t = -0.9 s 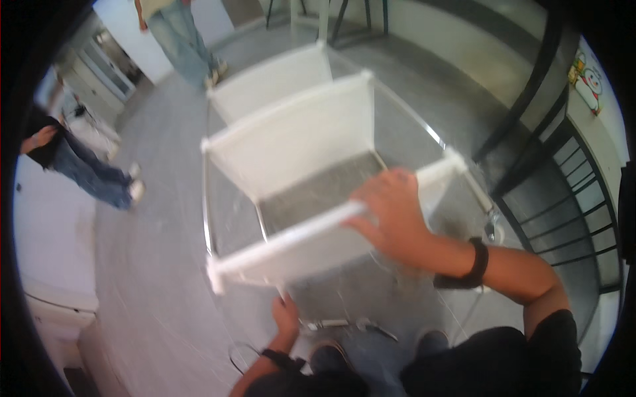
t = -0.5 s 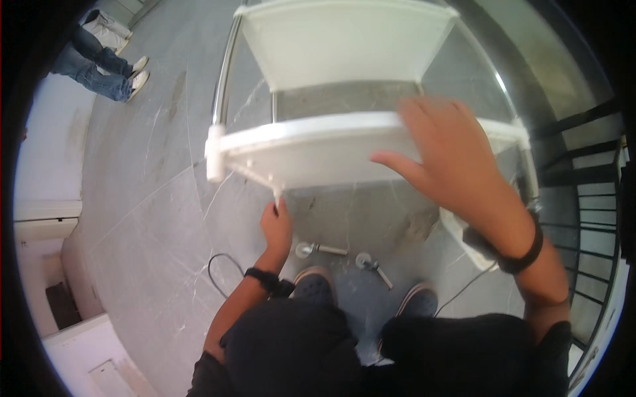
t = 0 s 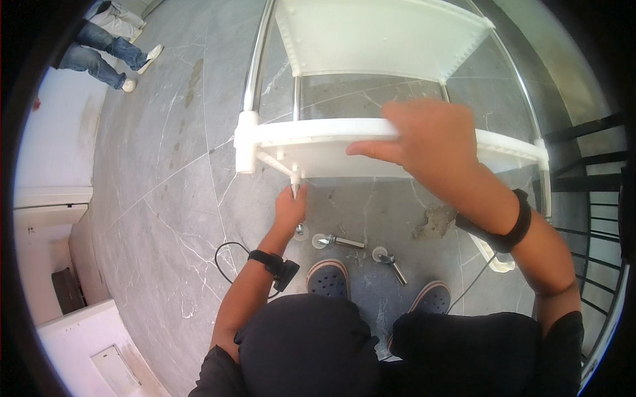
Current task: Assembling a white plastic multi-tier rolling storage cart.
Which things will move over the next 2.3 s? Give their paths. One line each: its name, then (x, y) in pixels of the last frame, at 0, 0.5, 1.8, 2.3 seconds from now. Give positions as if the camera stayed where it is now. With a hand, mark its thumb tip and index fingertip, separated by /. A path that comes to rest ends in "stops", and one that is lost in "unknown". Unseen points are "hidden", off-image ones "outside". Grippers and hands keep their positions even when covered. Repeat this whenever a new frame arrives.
white plastic multi-tier cart: (373, 97) (391, 92) (398, 109) (394, 118)
chrome leg with caster wheel: (297, 209) (311, 207) (310, 211) (311, 203)
left hand: (307, 184)/(302, 194) (322, 185)/(317, 197) (317, 185)/(309, 200) (318, 180)/(313, 195)
right hand: (363, 153)/(407, 132) (372, 141)/(415, 116) (366, 163)/(398, 144) (374, 146)/(398, 123)

